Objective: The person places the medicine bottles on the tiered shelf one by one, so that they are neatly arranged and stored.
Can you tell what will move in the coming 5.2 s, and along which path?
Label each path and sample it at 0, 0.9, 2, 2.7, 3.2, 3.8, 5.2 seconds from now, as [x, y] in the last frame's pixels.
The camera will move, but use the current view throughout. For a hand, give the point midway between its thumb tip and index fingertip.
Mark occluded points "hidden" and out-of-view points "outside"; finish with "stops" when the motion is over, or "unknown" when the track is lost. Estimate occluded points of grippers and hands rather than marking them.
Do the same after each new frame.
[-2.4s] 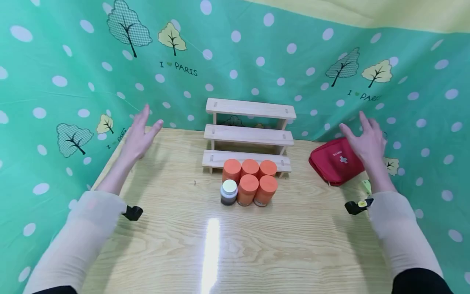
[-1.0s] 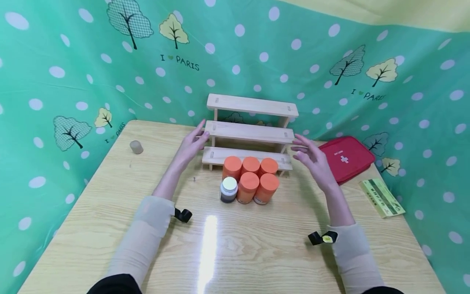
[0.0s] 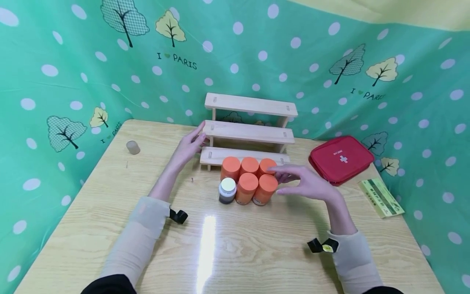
orange medicine bottle: [265, 189] [265, 190] [281, 193] [300, 166] [287, 114] [256, 82] [240, 86]
right hand: [271, 183] [265, 188] [284, 189] [305, 159] [291, 101] [256, 67] [235, 70]

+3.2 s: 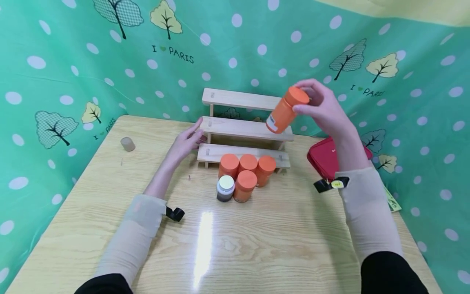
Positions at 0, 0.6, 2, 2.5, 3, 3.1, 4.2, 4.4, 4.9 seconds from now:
orange medicine bottle: [287, 110] [255, 78] [239, 81] stops
right hand: [292, 97] [255, 61] [234, 65] [247, 52] [282, 88] [284, 101] [271, 149] [268, 154] [264, 163]

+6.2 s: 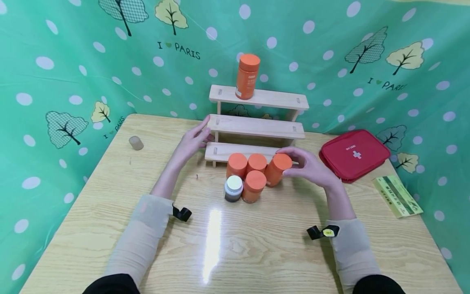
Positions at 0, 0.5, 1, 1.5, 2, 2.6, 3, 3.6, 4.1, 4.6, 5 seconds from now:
orange medicine bottle: [278, 170] [284, 167] [291, 151] [294, 115] [290, 91] [285, 77] [282, 81] stops
right hand: [278, 164] [286, 159] [294, 141] [297, 101] [291, 74] [286, 60] [282, 62] stops

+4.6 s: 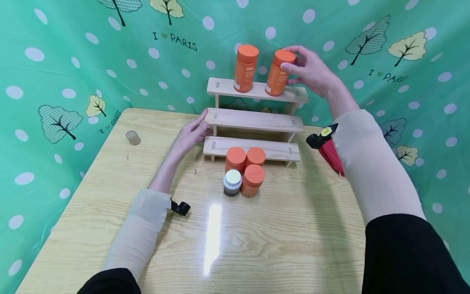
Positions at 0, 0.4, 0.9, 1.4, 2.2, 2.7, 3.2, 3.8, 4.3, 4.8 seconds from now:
right hand: [279, 57] [279, 56] [295, 58] [303, 99] [277, 141] [264, 158] [258, 170] [253, 175] [252, 177] [252, 180]

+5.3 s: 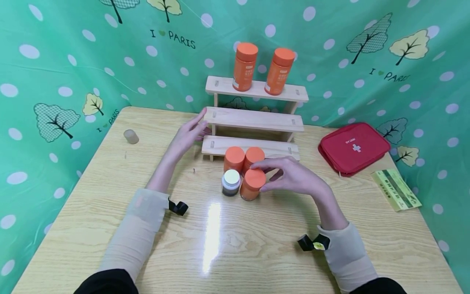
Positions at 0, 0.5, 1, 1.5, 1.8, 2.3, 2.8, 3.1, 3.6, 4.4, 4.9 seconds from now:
orange medicine bottle: [253, 185] [254, 186] [257, 187] [269, 184] [273, 181] [279, 179] [286, 158] [287, 138] [270, 110] [244, 99] [240, 103]
right hand: [252, 180] [253, 182] [258, 181] [270, 176] [274, 171] [281, 167] [290, 146] [291, 123] [273, 92] [242, 83] [237, 88]

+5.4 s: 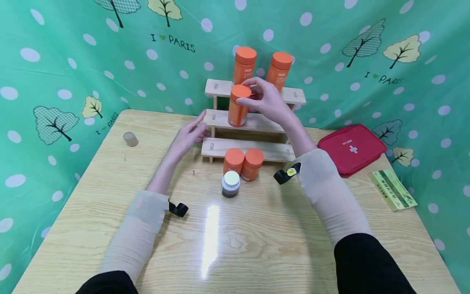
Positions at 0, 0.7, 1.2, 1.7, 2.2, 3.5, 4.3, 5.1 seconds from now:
right hand: [237, 92] [237, 92] [238, 92] [240, 93] [255, 106] [260, 145] [248, 158] [248, 160]

